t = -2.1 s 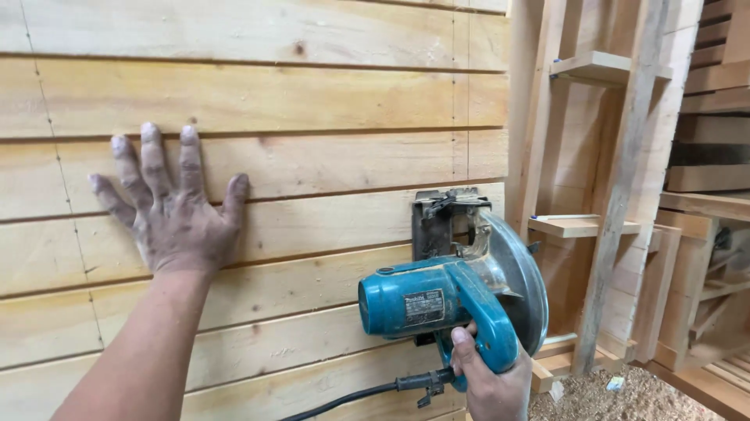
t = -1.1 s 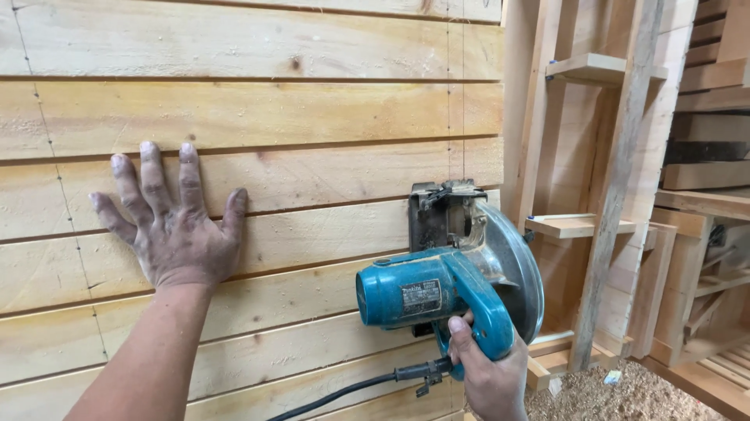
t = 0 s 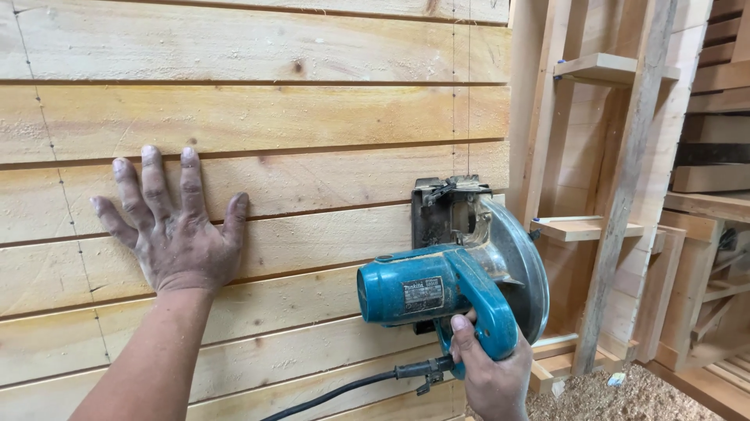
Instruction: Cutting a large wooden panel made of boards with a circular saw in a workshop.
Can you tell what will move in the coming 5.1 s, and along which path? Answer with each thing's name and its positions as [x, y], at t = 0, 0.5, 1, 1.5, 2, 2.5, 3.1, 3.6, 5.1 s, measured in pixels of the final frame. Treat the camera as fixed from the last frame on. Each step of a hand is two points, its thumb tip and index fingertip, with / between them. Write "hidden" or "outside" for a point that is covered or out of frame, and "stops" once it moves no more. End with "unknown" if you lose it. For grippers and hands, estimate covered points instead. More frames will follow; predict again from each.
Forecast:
teal corded circular saw: [459, 274] [460, 264] [460, 257] [461, 246] [461, 249] [461, 238] [461, 219] [461, 207] [460, 178]
right hand: [459, 321]/[463, 322] [459, 310]/[462, 315] [458, 301]/[462, 304] [459, 290]/[464, 296] [458, 294]/[465, 294] [461, 286]/[467, 285] [459, 264]/[463, 268] [458, 252]/[461, 258] [458, 224]/[463, 230]

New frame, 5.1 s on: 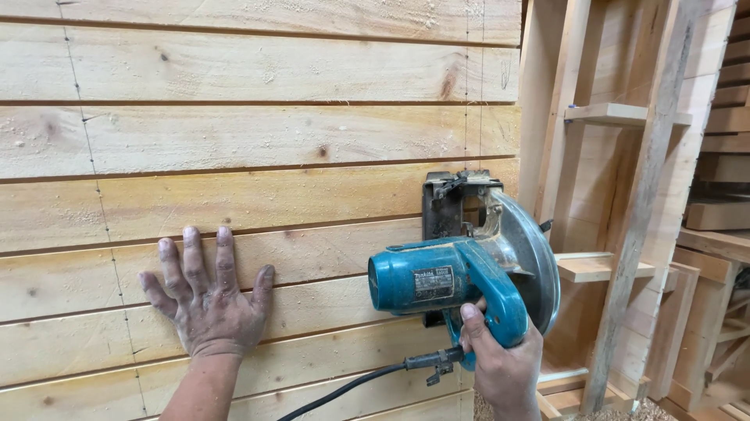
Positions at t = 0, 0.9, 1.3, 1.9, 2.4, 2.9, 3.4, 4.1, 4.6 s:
teal corded circular saw: [470, 264] [470, 264] [471, 257] [471, 246] [471, 240] [472, 228] [473, 222] [472, 208] [471, 197]
right hand: [467, 310]/[472, 314] [468, 310]/[473, 311] [468, 303]/[474, 306] [468, 291]/[474, 293] [469, 282]/[475, 286] [470, 271]/[476, 274] [470, 263]/[476, 266] [470, 250]/[475, 254] [469, 237]/[475, 242]

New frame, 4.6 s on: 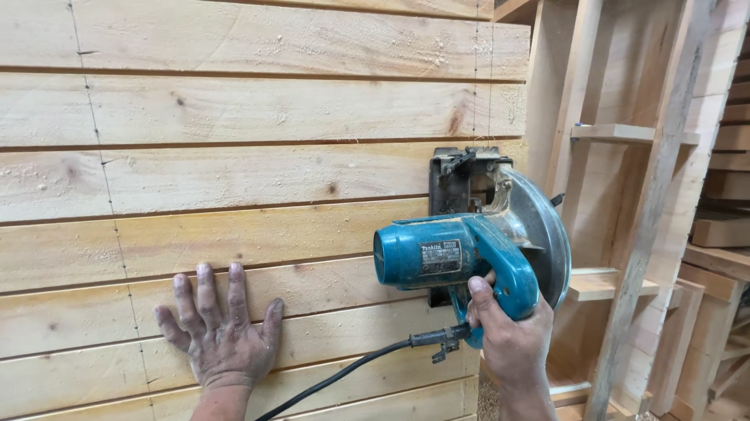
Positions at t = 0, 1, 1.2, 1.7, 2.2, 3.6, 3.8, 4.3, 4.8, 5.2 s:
teal corded circular saw: [477, 240] [478, 232] [478, 223] [478, 204] [477, 198] [481, 179] [482, 174] [482, 165] [483, 149] [484, 138]
left hand: [279, 305]/[235, 265] [279, 305]/[236, 265] [280, 304]/[237, 263] [278, 304]/[237, 264] [278, 301]/[235, 261] [241, 174]/[184, 132] stops
right hand: [474, 279]/[480, 284] [476, 274]/[482, 277] [475, 264]/[481, 268] [475, 244]/[481, 250] [473, 237]/[480, 242] [477, 220]/[483, 224] [478, 216]/[484, 221] [479, 205]/[484, 209] [478, 190]/[486, 195] [481, 181]/[488, 182]

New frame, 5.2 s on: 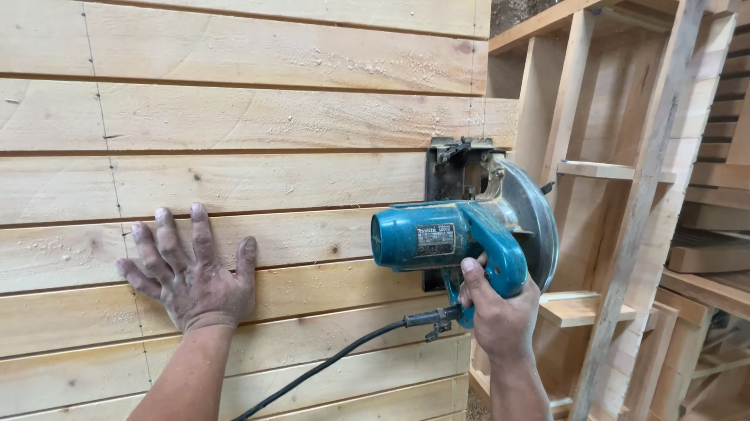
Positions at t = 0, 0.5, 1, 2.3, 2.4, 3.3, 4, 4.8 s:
teal corded circular saw: [471, 223] [470, 213] [469, 191] [471, 167] [472, 166] [471, 147] [472, 136] [473, 121]
right hand: [468, 262]/[474, 263] [467, 252]/[472, 259] [468, 231]/[474, 234] [470, 207]/[475, 212] [469, 201]/[474, 210] [470, 184]/[477, 189] [470, 171]/[475, 179] [471, 156]/[476, 163]

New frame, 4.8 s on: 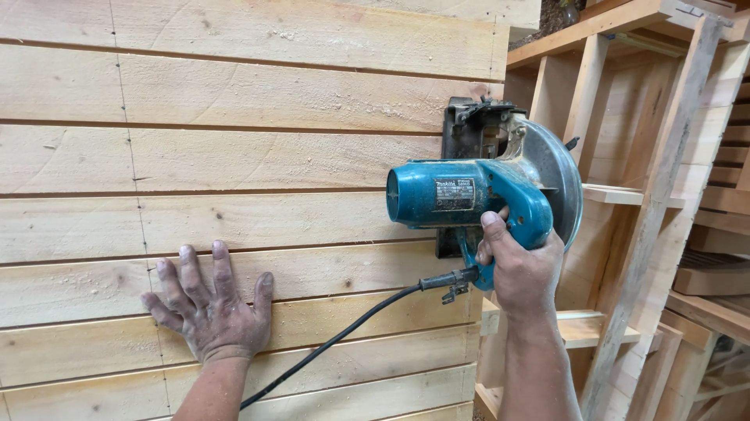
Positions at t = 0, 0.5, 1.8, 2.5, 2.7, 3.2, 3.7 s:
teal corded circular saw: [490, 182] [491, 171] outside outside outside stops
left hand: [267, 280]/[217, 245] [268, 280]/[218, 245] [282, 296]/[217, 257] outside outside outside outside
right hand: [487, 216]/[492, 223] [489, 202]/[496, 206] outside outside outside outside outside

